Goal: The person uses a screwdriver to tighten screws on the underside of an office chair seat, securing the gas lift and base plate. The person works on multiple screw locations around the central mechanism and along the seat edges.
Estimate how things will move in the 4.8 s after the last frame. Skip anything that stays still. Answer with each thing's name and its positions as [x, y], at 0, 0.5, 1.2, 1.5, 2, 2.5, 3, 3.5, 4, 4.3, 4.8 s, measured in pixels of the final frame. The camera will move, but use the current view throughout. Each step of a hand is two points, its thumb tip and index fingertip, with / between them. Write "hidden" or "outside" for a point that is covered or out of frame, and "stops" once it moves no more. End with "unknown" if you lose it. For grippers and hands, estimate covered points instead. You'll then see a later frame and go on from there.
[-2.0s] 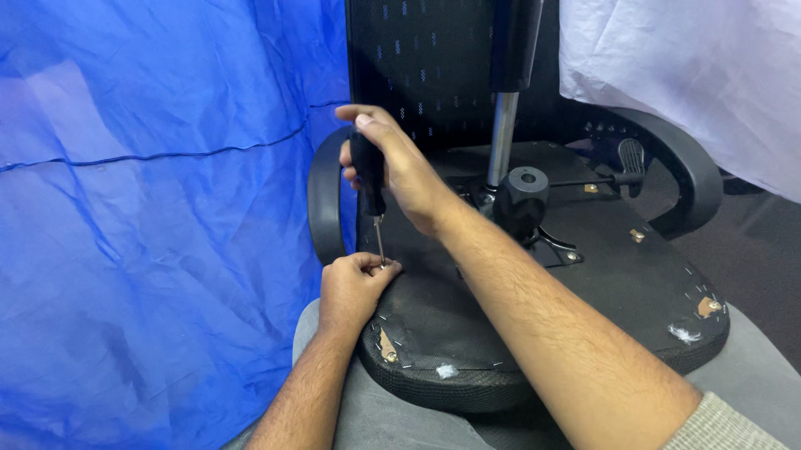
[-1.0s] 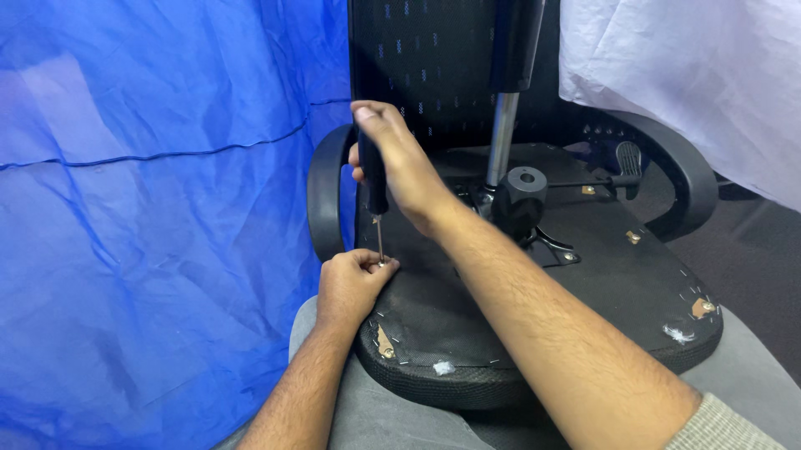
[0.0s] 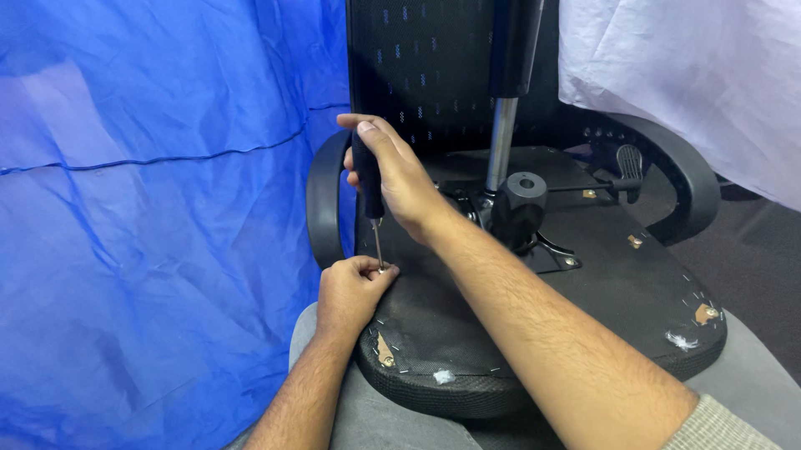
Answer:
black-handled screwdriver: [372, 194] [375, 193] [382, 198] [372, 197] [372, 198] [377, 201] [377, 199] [375, 197] [386, 204] [376, 200] [370, 202]
right hand: [359, 123]/[341, 127] [366, 127]/[347, 126] [345, 142]/[360, 146] [362, 134]/[347, 140] [338, 144]/[342, 137] [347, 146]/[364, 135] [353, 140]/[361, 133] [357, 136]/[353, 135] [356, 144]/[380, 140] [368, 134]/[350, 129] [362, 147]/[345, 142]

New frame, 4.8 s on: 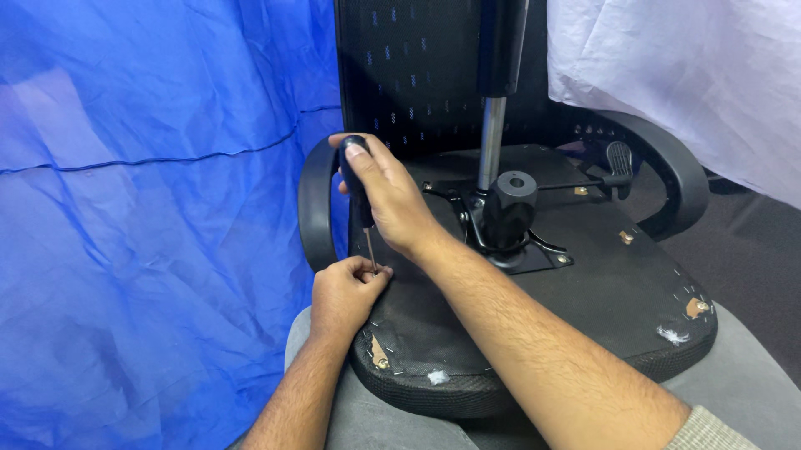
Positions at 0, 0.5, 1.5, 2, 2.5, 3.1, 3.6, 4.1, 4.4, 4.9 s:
right hand: [351, 149]/[336, 144] [347, 143]/[337, 142] [336, 155]/[354, 141] [315, 163]/[336, 155] [327, 154]/[342, 154] [342, 141]/[342, 138] [346, 144]/[361, 138] [342, 142]/[340, 137] [335, 154]/[354, 141] [337, 157]/[362, 149]

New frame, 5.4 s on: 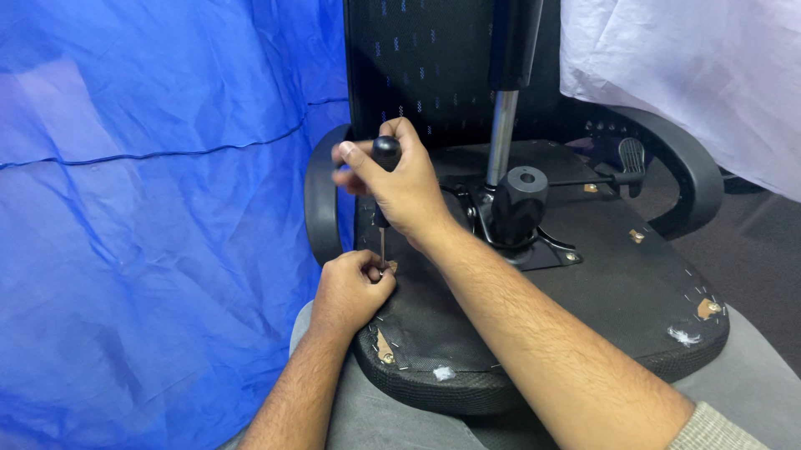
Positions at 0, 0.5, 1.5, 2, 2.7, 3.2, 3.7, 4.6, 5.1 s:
black-handled screwdriver: [383, 204] [381, 203] [379, 201] [375, 202] [366, 202] stops
right hand: [348, 142]/[371, 140] [344, 150]/[369, 146] [354, 142]/[371, 129] [354, 140]/[354, 117] [336, 150]/[340, 142] [329, 157]/[341, 144] [332, 155]/[342, 142] [338, 144]/[336, 130] [340, 156]/[342, 129]

